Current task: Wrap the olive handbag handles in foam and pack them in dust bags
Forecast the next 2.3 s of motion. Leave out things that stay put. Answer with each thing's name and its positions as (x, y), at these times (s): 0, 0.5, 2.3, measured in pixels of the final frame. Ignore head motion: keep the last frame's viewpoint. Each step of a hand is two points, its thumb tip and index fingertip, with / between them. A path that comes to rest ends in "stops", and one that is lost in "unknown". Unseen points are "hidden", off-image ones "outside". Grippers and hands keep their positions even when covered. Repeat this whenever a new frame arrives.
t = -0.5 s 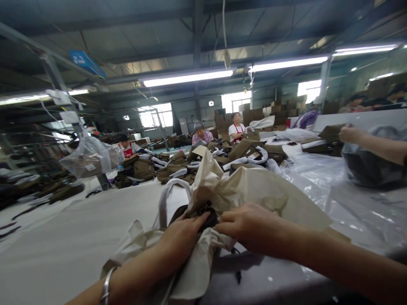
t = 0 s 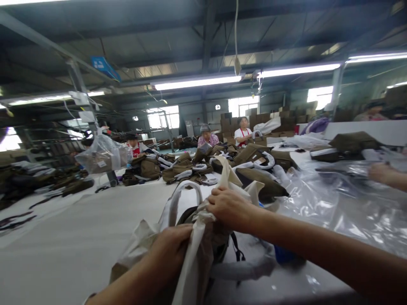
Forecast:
olive handbag with foam-wrapped handles: (207, 246) (194, 249) (158, 255)
beige stuffing paper: (200, 229) (187, 251) (139, 224)
left hand: (196, 233)/(201, 232) (172, 231)/(173, 229) (105, 250)/(119, 237)
right hand: (213, 215)/(210, 213) (229, 215)/(216, 215) (159, 268)/(145, 232)

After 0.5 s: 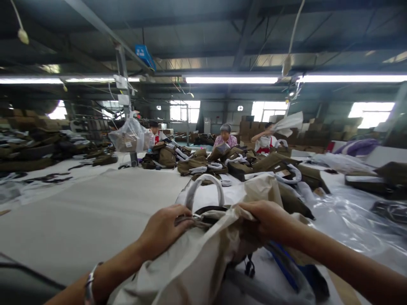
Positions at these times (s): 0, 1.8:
olive handbag with foam-wrapped handles: (213, 246) (183, 242)
beige stuffing paper: (207, 246) (164, 208)
left hand: (194, 223)/(194, 221) (135, 223)/(144, 214)
right hand: (253, 223)/(238, 219) (183, 255)/(171, 216)

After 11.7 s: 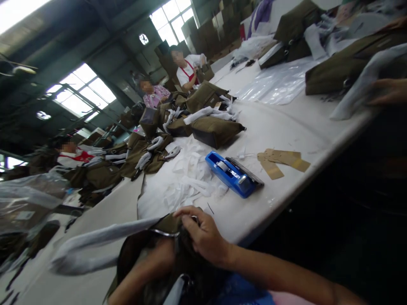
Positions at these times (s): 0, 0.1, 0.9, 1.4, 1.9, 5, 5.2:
olive handbag with foam-wrapped handles: (162, 263) (161, 262) (149, 271) (153, 275) (157, 266) hidden hidden
left hand: (188, 240)/(190, 230) (184, 244)/(186, 230) (178, 238)/(183, 232) (181, 231)/(184, 228) unknown
right hand: (183, 216)/(174, 218) (187, 210)/(179, 212) (179, 205)/(179, 205) (177, 206)/(179, 207) (180, 199)/(187, 195) (190, 186)/(192, 186) (192, 185)/(193, 184)

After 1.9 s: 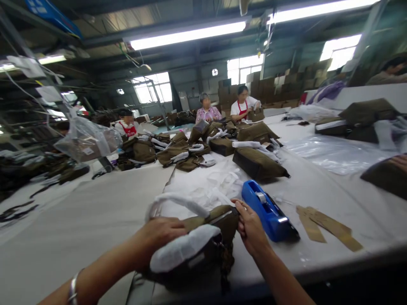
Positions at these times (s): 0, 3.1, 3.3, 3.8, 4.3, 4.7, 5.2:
olive handbag with foam-wrapped handles: (194, 246) hidden hidden (191, 225) (185, 234) (185, 235) (183, 241)
white serrated foam strip: hidden hidden hidden (222, 193) (204, 222) (206, 227) (210, 234)
right hand: (236, 201)/(233, 202) (221, 198)/(222, 199) (224, 199)/(224, 198) (232, 197)/(227, 189) (212, 231)/(199, 218) (203, 228)/(192, 230) (203, 245)/(199, 237)

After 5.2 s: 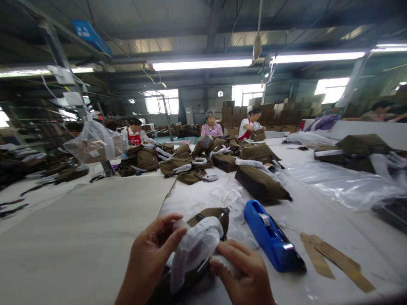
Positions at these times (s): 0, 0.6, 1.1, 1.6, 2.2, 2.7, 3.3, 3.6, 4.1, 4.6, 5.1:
olive handbag with foam-wrapped handles: (193, 257) (195, 257) (202, 256) (210, 256) (207, 258) (205, 251) (205, 250) (197, 251) (186, 253) (186, 268) (181, 272)
white serrated foam strip: (213, 254) (205, 231) (206, 228) (207, 233) (208, 240) (228, 273) (208, 255) (198, 246) stops
thin black tag string: (234, 253) (234, 253) (234, 253) (234, 253) (234, 253) (234, 253) (234, 253) (255, 252) hidden hidden hidden
left hand: (185, 229)/(180, 220) (191, 218)/(190, 213) (196, 222)/(197, 209) (203, 250)/(220, 232) (204, 228)/(197, 212) (194, 235)/(195, 223) (192, 219)/(190, 207) unknown
right hand: (214, 263)/(211, 253) (210, 252)/(211, 251) (212, 236)/(208, 240) (212, 227)/(206, 237) (215, 236)/(210, 236) (231, 248)/(226, 246) (244, 268)/(235, 265) (259, 258)/(252, 249) (246, 245)/(243, 247) (286, 291)/(277, 301) outside/(306, 285)

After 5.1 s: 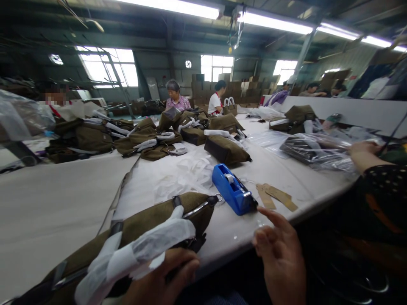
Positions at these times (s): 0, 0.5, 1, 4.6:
olive handbag with foam-wrapped handles: (130, 247) (128, 251) (130, 238) (147, 229)
thin black tag string: hidden (214, 235) (205, 216) (196, 228)
left hand: (194, 265)/(198, 269) (180, 246)/(183, 237) (175, 234)/(177, 223) (186, 236)/(186, 230)
right hand: (255, 234)/(257, 218) (221, 239)/(211, 238) (216, 217)/(205, 214) (199, 231)/(201, 225)

